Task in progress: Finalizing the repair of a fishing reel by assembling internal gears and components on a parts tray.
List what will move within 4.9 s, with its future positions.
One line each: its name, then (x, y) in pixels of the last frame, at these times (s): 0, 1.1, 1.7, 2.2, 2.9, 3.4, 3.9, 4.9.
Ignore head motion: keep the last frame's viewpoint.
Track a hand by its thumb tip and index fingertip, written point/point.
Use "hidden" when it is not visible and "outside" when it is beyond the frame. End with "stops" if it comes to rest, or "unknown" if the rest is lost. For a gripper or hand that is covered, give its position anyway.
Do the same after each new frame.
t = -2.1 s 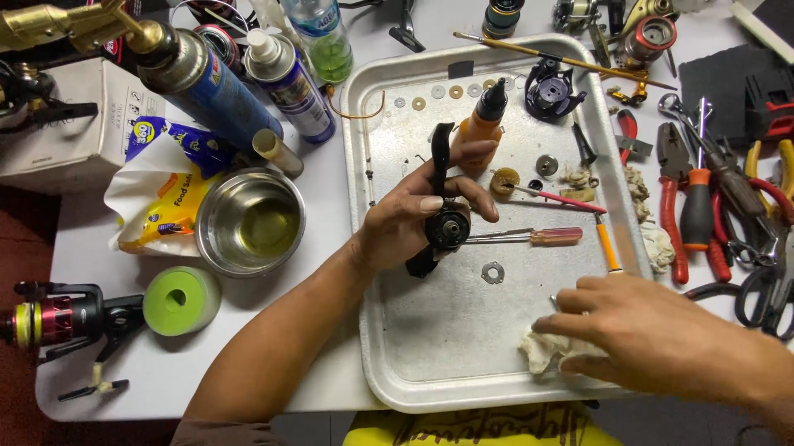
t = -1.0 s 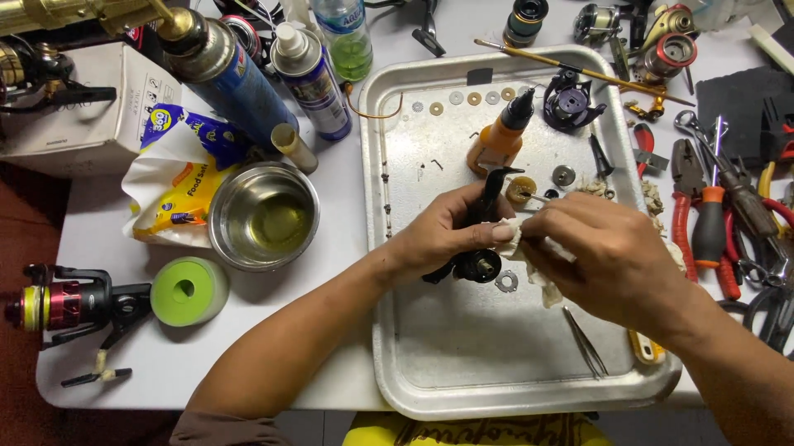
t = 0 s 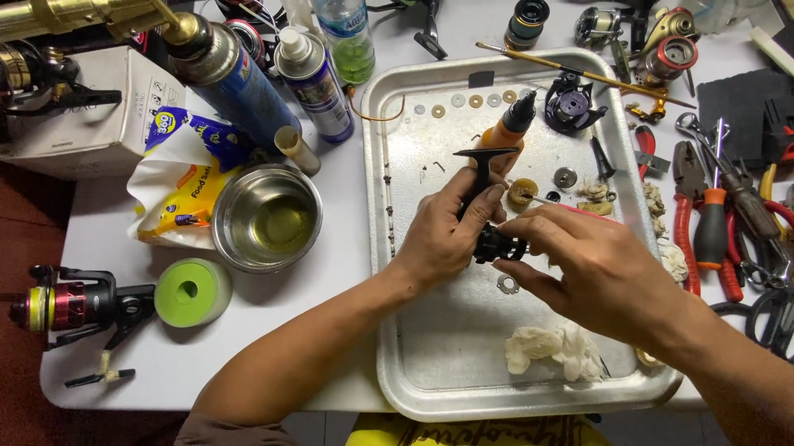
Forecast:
black fishing reel body: (484, 230) (393, 207) (374, 198) (371, 207) (396, 215) (422, 250) (427, 265) (432, 253)
crumpled white tissue: (552, 351) (521, 361) (552, 367) stops
black ring collar: (512, 247) (548, 304) stops
black reel side cover: (440, 271) (440, 271) (427, 242) (422, 208) hidden hidden (403, 201) (403, 201)
left hand: (498, 196)/(506, 190) (369, 168)/(407, 168) (346, 163)/(390, 156) (347, 165)/(394, 160) (378, 171)/(408, 169) (447, 219)/(448, 222) (449, 229)/(456, 236) (433, 214)/(451, 222)
right hand: (501, 270)/(505, 231) (525, 363)/(541, 359) (449, 259)/(435, 234) (432, 232)/(436, 204) (454, 239)/(450, 233) (463, 217)/(459, 215) (463, 231)/(457, 221) (474, 220)/(467, 220)

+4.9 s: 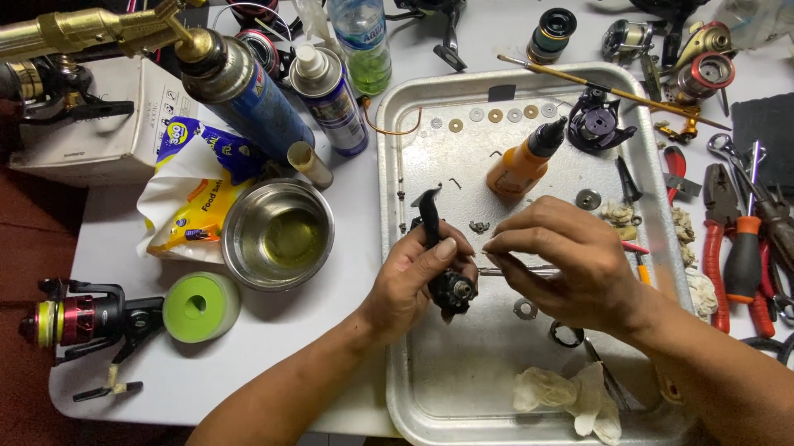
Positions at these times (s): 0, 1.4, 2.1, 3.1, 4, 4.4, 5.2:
black fishing reel body: (447, 280) (440, 243) (434, 254) (429, 246) (423, 218) (429, 226) (433, 243)
crumpled white tissue: (568, 396) (568, 396) (568, 396) (568, 396) (520, 394) (497, 395) (497, 395)
left hand: (449, 239)/(468, 247) (464, 270)/(445, 201) (471, 272)/(429, 197) (452, 269)/(425, 211) (450, 237)/(422, 182) (454, 246)/(428, 189) (453, 267)/(438, 202)
right hand: (493, 251)/(486, 251) (489, 247)/(489, 253) (481, 261)/(478, 264) (523, 248)/(518, 230) (529, 402)/(539, 386) (584, 348)/(571, 323) (616, 379)/(612, 367)

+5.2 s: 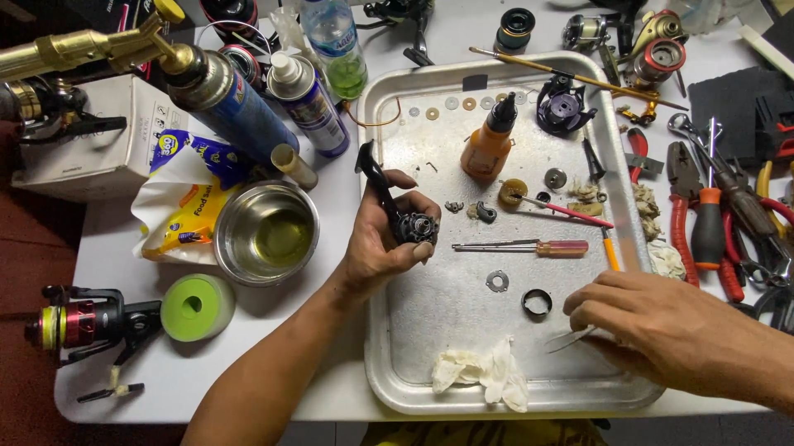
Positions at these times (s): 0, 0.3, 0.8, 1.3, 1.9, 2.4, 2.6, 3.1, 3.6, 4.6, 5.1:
black fishing reel body: (407, 224) (411, 244) (416, 244) (418, 247) (423, 251) (425, 252) (425, 252) (426, 253) (425, 252) (430, 259) (419, 235)
metal tweezers: (571, 338) (499, 271) (478, 248) (476, 254) (471, 268) (472, 269) (472, 268) (472, 268) (474, 271) (472, 277) (476, 264)
left hand: (426, 246)/(409, 187) (433, 268)/(411, 207) (437, 264)/(413, 203) (441, 265)/(415, 208) (445, 275)/(419, 218) (446, 274)/(420, 219) (445, 275)/(421, 219) (445, 277)/(421, 220) (444, 273)/(414, 212) (445, 279)/(420, 219) (426, 259)/(432, 188)
right hand: (589, 345)/(585, 333) (519, 289)/(487, 266) (487, 262)/(471, 251) (486, 263)/(460, 269) (478, 271)/(466, 288) (479, 275)/(473, 288) (478, 275)/(475, 290) (480, 272)/(478, 294) (477, 280)/(475, 290) (477, 279)/(477, 302) (476, 279)/(467, 269)

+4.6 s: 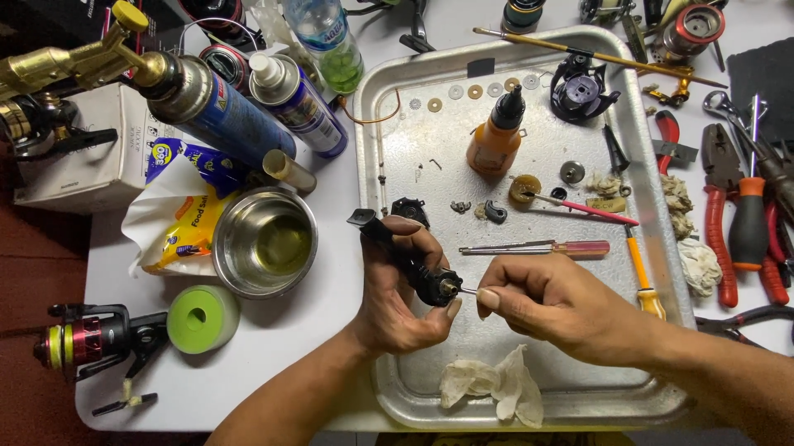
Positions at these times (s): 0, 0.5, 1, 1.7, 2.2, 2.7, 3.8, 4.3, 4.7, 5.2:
black fishing reel body: (429, 280) (417, 253) (430, 244) (444, 262) (443, 260) (450, 265) (455, 269) (458, 286) (458, 292) (459, 294)
metal tweezers: (478, 294) (479, 282) (476, 299) (482, 363) stops
left hand: (447, 300)/(416, 238) (423, 282)/(431, 197) (407, 258)/(424, 186) (442, 287)/(440, 231) (443, 286)/(444, 229) (456, 288)/(450, 236) (457, 292)/(455, 237) (469, 303)/(478, 221) (470, 308)/(485, 226) (470, 310)/(490, 225)
right hand: (483, 297)/(484, 320) (481, 299)/(472, 286) (474, 312)/(481, 295) (472, 297)/(475, 278) (467, 294)/(475, 264) (469, 290)/(488, 292) (472, 300)/(497, 303) (498, 297)/(493, 279) (500, 293)/(509, 294) (490, 301)/(515, 299)

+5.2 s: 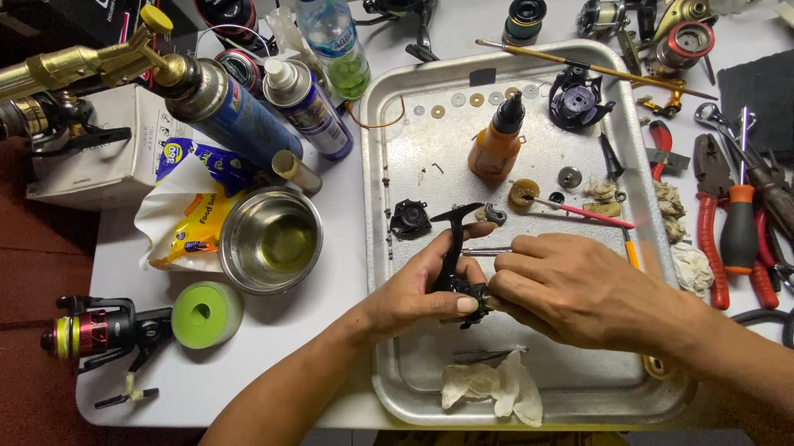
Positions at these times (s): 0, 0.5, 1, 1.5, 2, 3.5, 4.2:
black fishing reel body: (462, 290) (461, 291) (462, 292) (459, 291) (459, 293) (441, 280) (426, 296)
crumpled white tissue: (494, 385) (494, 385) (494, 385) (494, 385) (494, 385) (494, 385) (477, 286)
left hand: (472, 304)/(491, 225) (470, 303)/(491, 224) (467, 305)/(491, 222) (468, 304)/(489, 221) (470, 304)/(488, 221) (441, 263)/(467, 201) (450, 261)/(472, 250)
right hand: (491, 297)/(515, 296) (495, 316)/(484, 288) (481, 315)/(519, 298) (489, 297)/(504, 297) (486, 299)/(515, 299) (493, 318)/(508, 286) (504, 291)/(501, 274)

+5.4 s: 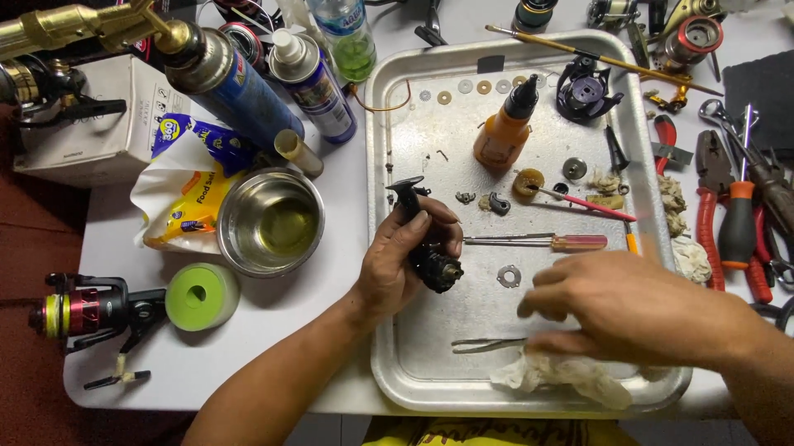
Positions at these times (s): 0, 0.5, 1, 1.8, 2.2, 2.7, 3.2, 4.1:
black fishing reel body: (432, 263) (421, 267) (445, 278) (453, 286) (462, 283) (461, 273) (459, 275) (450, 280)
crumpled white tissue: (558, 375) (558, 375) (558, 375) (558, 375) (558, 375) (558, 375) (558, 375) (474, 247)
black ring collar: hidden (546, 293) (478, 290) (463, 296) (474, 295) (483, 285) (469, 283) (457, 289)
left hand: (423, 221)/(448, 220) (424, 214)/(455, 216) (444, 232)/(477, 226) (456, 234)/(488, 230) (447, 294)/(502, 217) (473, 285)/(487, 213) (440, 273)/(483, 213) (468, 248)/(471, 232)
right hand: (531, 354)/(526, 327) (546, 309)/(556, 289) (477, 308)/(463, 267) (462, 326)/(466, 275) (471, 322)/(472, 269) (481, 309)/(474, 258) (542, 369)/(514, 264) (491, 253)/(495, 234)

